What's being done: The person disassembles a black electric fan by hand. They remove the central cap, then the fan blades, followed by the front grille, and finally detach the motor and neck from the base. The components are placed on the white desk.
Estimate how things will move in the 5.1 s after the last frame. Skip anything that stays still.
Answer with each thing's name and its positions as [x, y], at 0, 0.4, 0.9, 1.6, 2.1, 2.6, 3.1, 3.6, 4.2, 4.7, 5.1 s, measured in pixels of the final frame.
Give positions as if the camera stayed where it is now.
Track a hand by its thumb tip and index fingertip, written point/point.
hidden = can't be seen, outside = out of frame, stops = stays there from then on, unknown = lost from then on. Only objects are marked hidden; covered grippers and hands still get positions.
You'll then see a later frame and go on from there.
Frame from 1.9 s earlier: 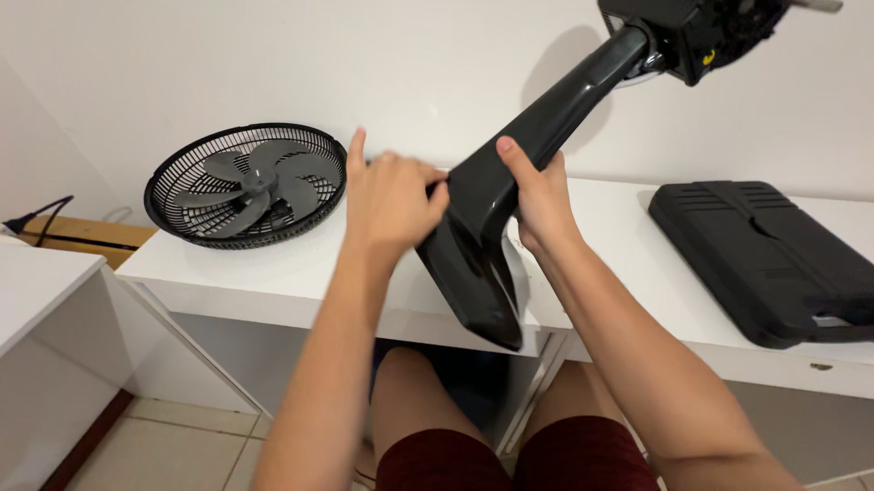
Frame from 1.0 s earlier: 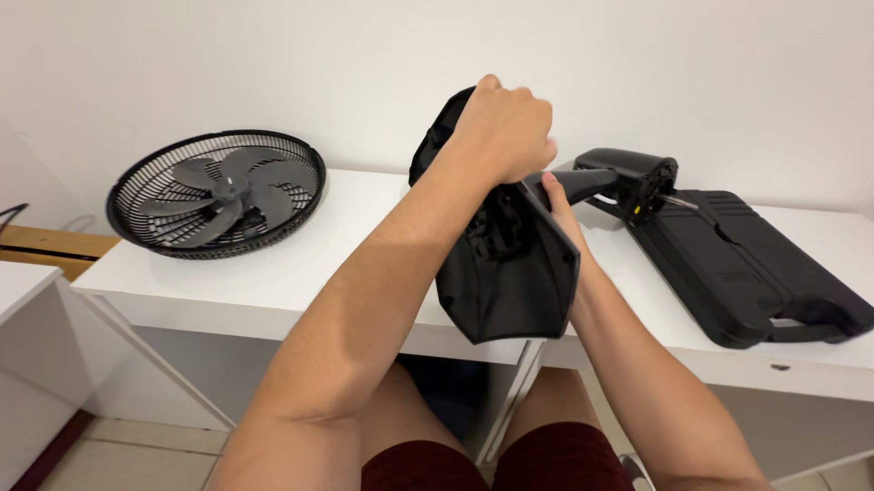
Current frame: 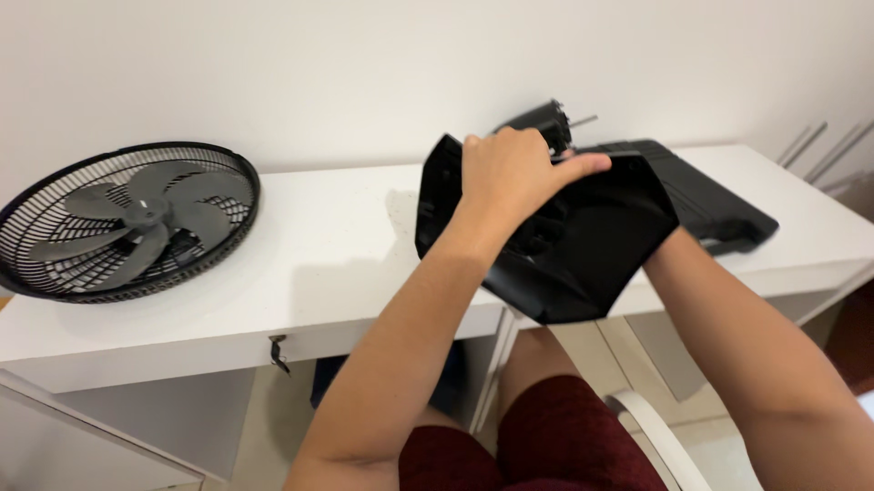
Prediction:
black plastic fan base: [539, 225] [548, 239] [532, 249] [524, 210] [532, 198] [528, 199] [498, 216] [503, 235] [498, 235] [482, 229] [490, 212]
black fan motor with neck: [539, 125] [560, 135] [553, 155] [534, 117] [545, 118] [555, 120] [537, 138] [527, 157] [531, 156] [532, 162] [537, 150]
left hand: [612, 168]/[528, 188] [616, 183]/[564, 182] [541, 160]/[559, 133] [506, 212]/[491, 194] [504, 185]/[502, 184] [497, 183]/[496, 182] [462, 199]/[464, 198] [483, 210]/[463, 225] [470, 207]/[458, 229] [516, 237]/[463, 189] [520, 214]/[463, 176]
right hand: [596, 146]/[577, 156] [618, 231]/[619, 223] [544, 241]/[544, 224] [541, 194]/[539, 186] [673, 233]/[654, 267] [573, 215]/[573, 201] [548, 238]/[544, 218] [552, 260]/[545, 240] [563, 274]/[568, 249] [569, 232]/[562, 206] [589, 210]/[586, 198]

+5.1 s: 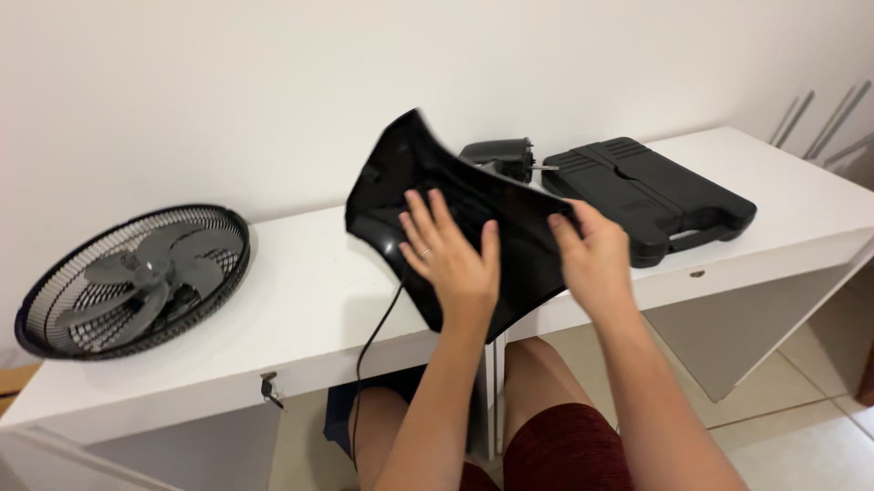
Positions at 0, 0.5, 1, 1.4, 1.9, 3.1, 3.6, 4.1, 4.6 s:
left hand: [491, 224]/[432, 194] [507, 214]/[468, 192] [507, 207]/[467, 194] [506, 206]/[467, 191] [494, 216]/[456, 187] [483, 221]/[450, 193] [487, 243]/[420, 176] [478, 255]/[433, 177] [470, 245]/[430, 179]
right hand: [552, 213]/[549, 202] [567, 209]/[559, 202] [563, 211]/[557, 200] [560, 213]/[554, 201] [554, 210]/[547, 200] [541, 224]/[537, 208] [515, 207]/[514, 181] [467, 174]/[458, 171] [464, 170]/[461, 172]

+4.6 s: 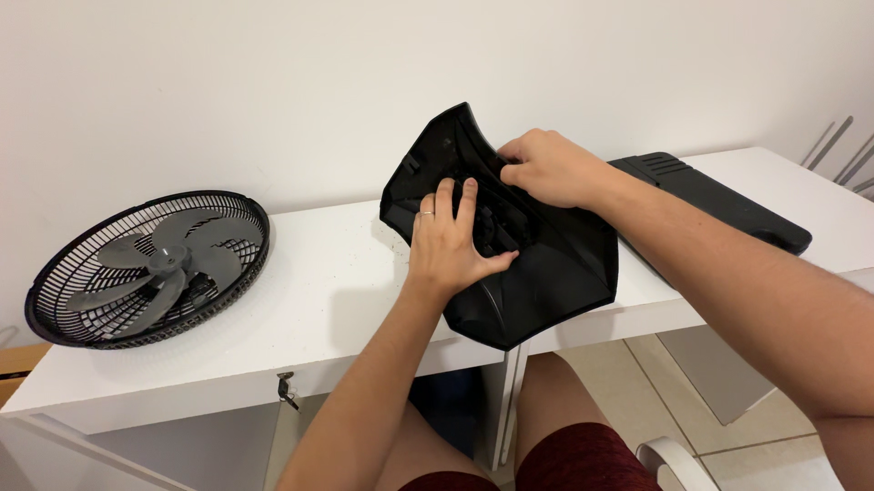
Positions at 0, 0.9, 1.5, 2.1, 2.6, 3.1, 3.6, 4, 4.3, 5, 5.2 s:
black plastic fan base: [497, 226] [486, 231] [528, 239] [605, 289] [619, 286] [620, 289] [608, 281] [600, 282] [591, 285] [584, 298] [585, 296]
black fan motor with neck: hidden hidden hidden [544, 184] [556, 186] [558, 188] [549, 186] [532, 186] [526, 188] stops
left hand: [508, 255]/[472, 182] [500, 262]/[454, 184] [492, 150]/[476, 174] [576, 231]/[564, 236] [592, 223]/[572, 240] [598, 223]/[577, 240] [586, 213]/[576, 222] [579, 220]/[566, 227] [570, 229]/[560, 235] [570, 242]/[560, 245] [569, 242]/[556, 245]
right hand: [510, 175]/[506, 177] [492, 179]/[493, 171] [555, 192]/[571, 183] [605, 259]/[624, 284] [608, 252]/[633, 280] [607, 249]/[630, 312] [599, 244]/[595, 298] [589, 249]/[592, 295] [581, 255]/[578, 313] [574, 264]/[563, 316] [576, 261]/[574, 298]

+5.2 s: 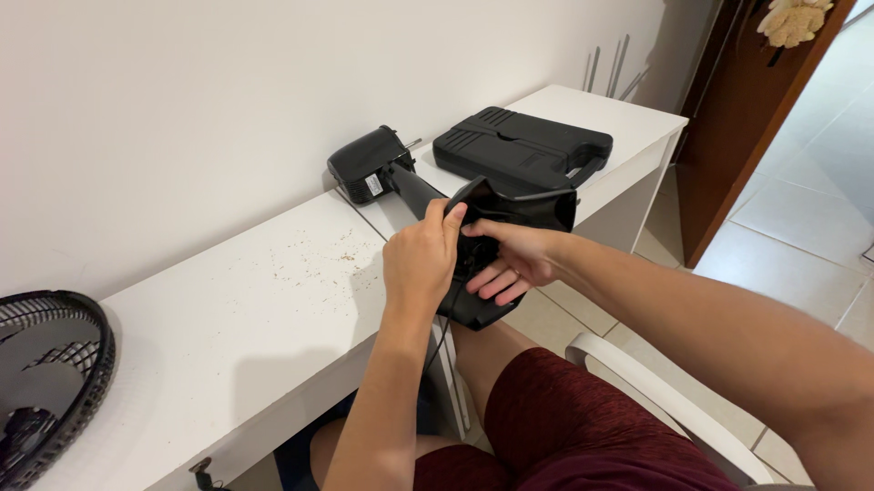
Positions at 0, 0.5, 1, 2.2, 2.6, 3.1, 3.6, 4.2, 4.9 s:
black plastic fan base: [489, 252] [490, 264] [462, 224] [476, 175] [473, 185] [476, 191] [480, 193] [480, 195] [486, 190]
black fan motor with neck: [396, 175] [391, 183] [370, 179] [373, 166] [356, 177] stops
left hand: [459, 207]/[448, 215] [460, 222]/[451, 225] [394, 288]/[385, 257] [456, 239]/[457, 241] [456, 243]/[451, 262] [456, 243]/[447, 240] [458, 242]/[444, 233] [461, 250]/[450, 244] [471, 244]/[453, 236]
right hand: [469, 224]/[479, 259] [471, 238]/[475, 278] [464, 227]/[466, 257] [455, 198]/[474, 143] [454, 206]/[476, 150] [457, 201]/[480, 159] [457, 207]/[483, 152] [461, 207]/[493, 163] [466, 199]/[499, 154]

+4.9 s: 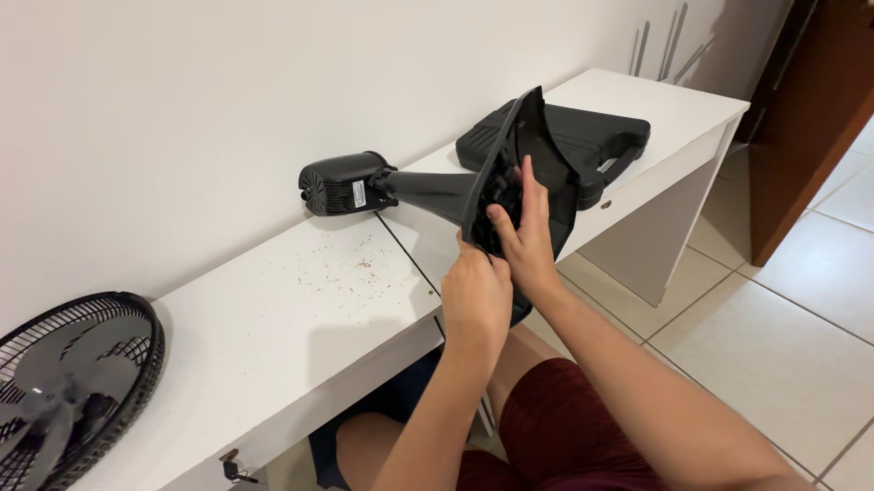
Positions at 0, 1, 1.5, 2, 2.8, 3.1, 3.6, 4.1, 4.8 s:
black plastic fan base: [513, 198] [518, 211] [515, 209] [522, 209] [499, 190] [496, 189] [466, 174] [476, 172] [465, 223]
black fan motor with neck: [384, 184] [401, 184] [399, 186] [402, 186] [383, 184] [380, 183] [367, 181] [375, 178] [355, 181]
left hand: [494, 255]/[476, 245] [486, 251]/[451, 223] [489, 247]/[466, 226] [498, 246]/[471, 216] [453, 216]/[432, 192] [457, 218]/[437, 188] [430, 246]/[432, 214] [440, 243]/[439, 210] [423, 297]/[419, 262]
right hand: [492, 206]/[530, 158] [500, 209]/[531, 174] [498, 205]/[527, 172] [502, 203]/[532, 173] [491, 236]/[523, 156] [485, 234]/[520, 152] [463, 238]/[492, 135] [469, 230]/[505, 139] [461, 255]/[482, 184]

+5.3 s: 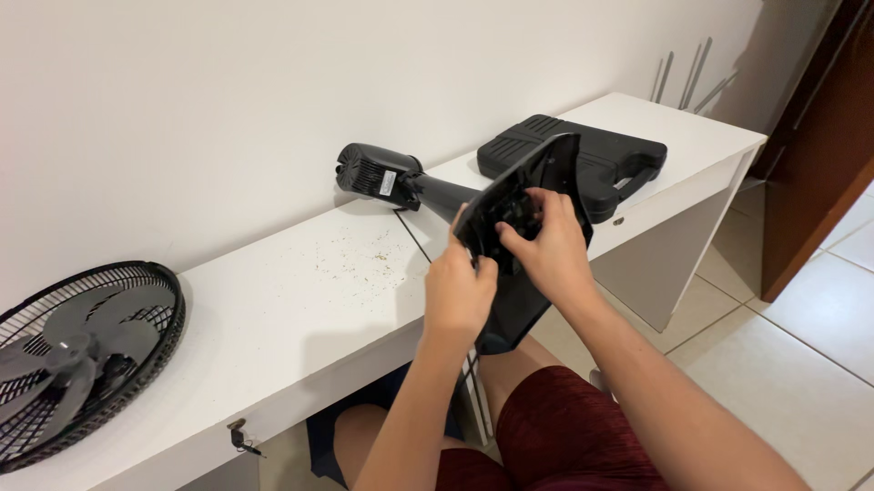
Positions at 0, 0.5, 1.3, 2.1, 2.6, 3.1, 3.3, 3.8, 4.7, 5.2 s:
black plastic fan base: [519, 232] [521, 230] [522, 260] [435, 263] [434, 272] [403, 261] [413, 260] [432, 280] [398, 290] [403, 327]
black fan motor with neck: [412, 185] [411, 184] [420, 192] [376, 174] [381, 186] [374, 173] [370, 182] [396, 196] [430, 191] [422, 207]
left hand: [482, 260]/[461, 211] [496, 268]/[480, 237] [468, 208]/[481, 229] [370, 196]/[405, 191] [364, 224]/[395, 212] [340, 226]/[367, 210] [350, 236]/[374, 220] [276, 261]/[296, 244] [418, 272]/[404, 275] [397, 305]/[393, 313]
right hand: [501, 227]/[531, 192] [503, 231]/[528, 191] [505, 269]/[523, 224] [455, 230]/[458, 195] [446, 235]/[457, 222] [501, 192]/[524, 151] [491, 234]/[505, 216] [510, 211]/[511, 213] [465, 228]/[439, 239] [461, 257]/[446, 270]

